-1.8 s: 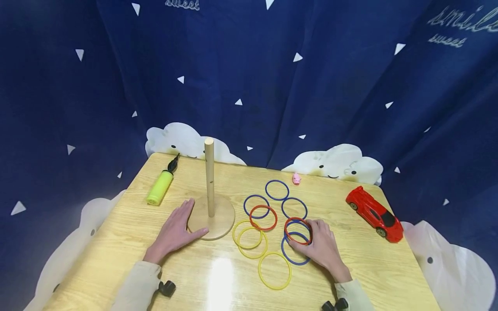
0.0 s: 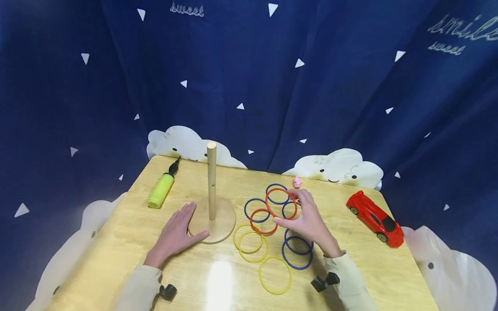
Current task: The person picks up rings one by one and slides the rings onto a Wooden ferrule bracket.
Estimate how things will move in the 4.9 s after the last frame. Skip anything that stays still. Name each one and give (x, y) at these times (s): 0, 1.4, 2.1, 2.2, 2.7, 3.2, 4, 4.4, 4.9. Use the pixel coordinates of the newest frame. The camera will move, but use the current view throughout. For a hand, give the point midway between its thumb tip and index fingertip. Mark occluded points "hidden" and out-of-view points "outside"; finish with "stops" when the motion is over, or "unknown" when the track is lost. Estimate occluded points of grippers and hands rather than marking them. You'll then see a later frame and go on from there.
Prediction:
red plastic ring: (281, 204) (209, 190) (212, 215) stops
right hand: (283, 205) (212, 191) (214, 216) (214, 216) (235, 208) (269, 202) (299, 211) stops

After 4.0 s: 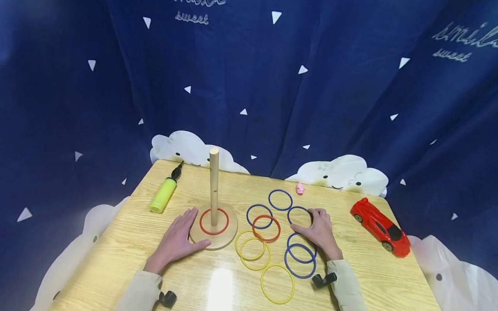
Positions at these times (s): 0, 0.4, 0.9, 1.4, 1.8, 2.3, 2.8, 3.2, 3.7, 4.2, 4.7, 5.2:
blue plastic ring: (300, 219) (301, 219) (302, 217) (294, 203) (281, 187) (257, 160) (223, 158) (221, 185) (221, 214) (223, 224) stops
right hand: (302, 217) (303, 219) (304, 218) (295, 203) (283, 187) (259, 160) (226, 159) (224, 186) (223, 214) (226, 223) (252, 227) (288, 241)

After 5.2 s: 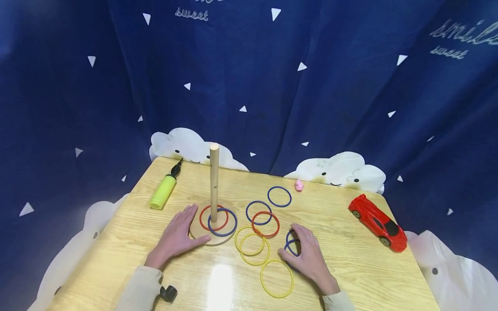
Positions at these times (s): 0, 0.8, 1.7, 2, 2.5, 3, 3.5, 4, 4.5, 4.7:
blue plastic ring: (299, 257) (299, 259) (300, 257) (298, 247) (284, 217) (260, 172) (229, 150) (219, 179) (216, 210) (217, 214)
right hand: (287, 237) (299, 255) (298, 255) (297, 245) (284, 215) (260, 170) (229, 150) (219, 178) (216, 208) (216, 213)

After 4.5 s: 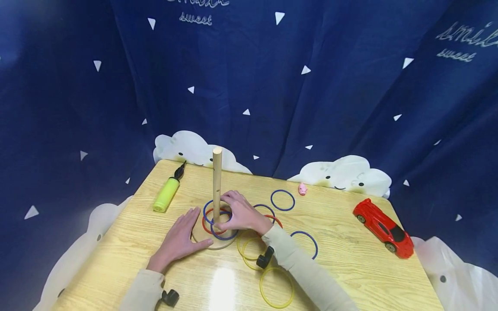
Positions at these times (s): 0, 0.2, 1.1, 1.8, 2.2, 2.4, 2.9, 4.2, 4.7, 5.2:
blue plastic ring: (303, 246) (303, 246) (303, 246) (305, 245) (306, 245) (306, 245) (306, 245) (270, 190) (249, 156) (225, 168)
right hand: (219, 211) (219, 216) (272, 221) (305, 241) (306, 244) (307, 245) (307, 245) (272, 191) (251, 157) (227, 169)

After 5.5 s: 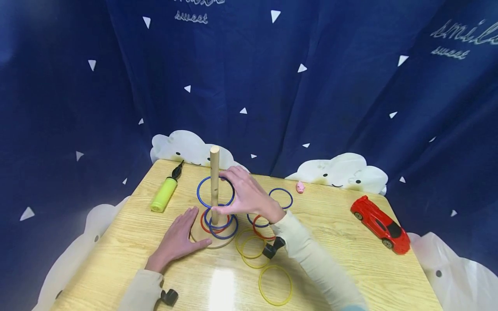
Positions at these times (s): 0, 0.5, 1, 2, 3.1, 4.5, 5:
blue plastic ring: (216, 193) (213, 218) (211, 225) stops
red plastic ring: (267, 227) (267, 227) (267, 227) (266, 226) (268, 226) (259, 171) (233, 151)
right hand: (218, 192) (215, 217) (216, 220) (267, 226) (268, 227) (260, 171) (234, 152)

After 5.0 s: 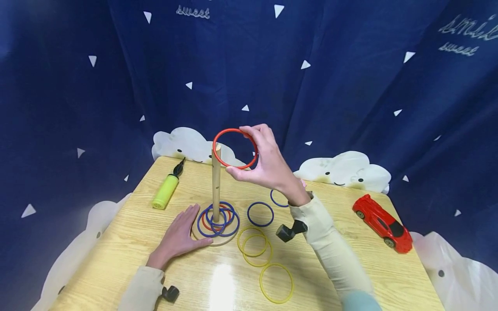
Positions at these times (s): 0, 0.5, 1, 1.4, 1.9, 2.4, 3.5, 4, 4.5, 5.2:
red plastic ring: (235, 149) (222, 170) (220, 200) (219, 214) stops
yellow plastic ring: (276, 283) (276, 283) (276, 283) (276, 283) (276, 283) (276, 283) (276, 281) (275, 253) (267, 228) (254, 173)
right hand: (236, 150) (223, 171) (221, 201) (222, 214) (245, 222) (277, 249) (279, 280) (277, 253) (270, 228) (259, 175)

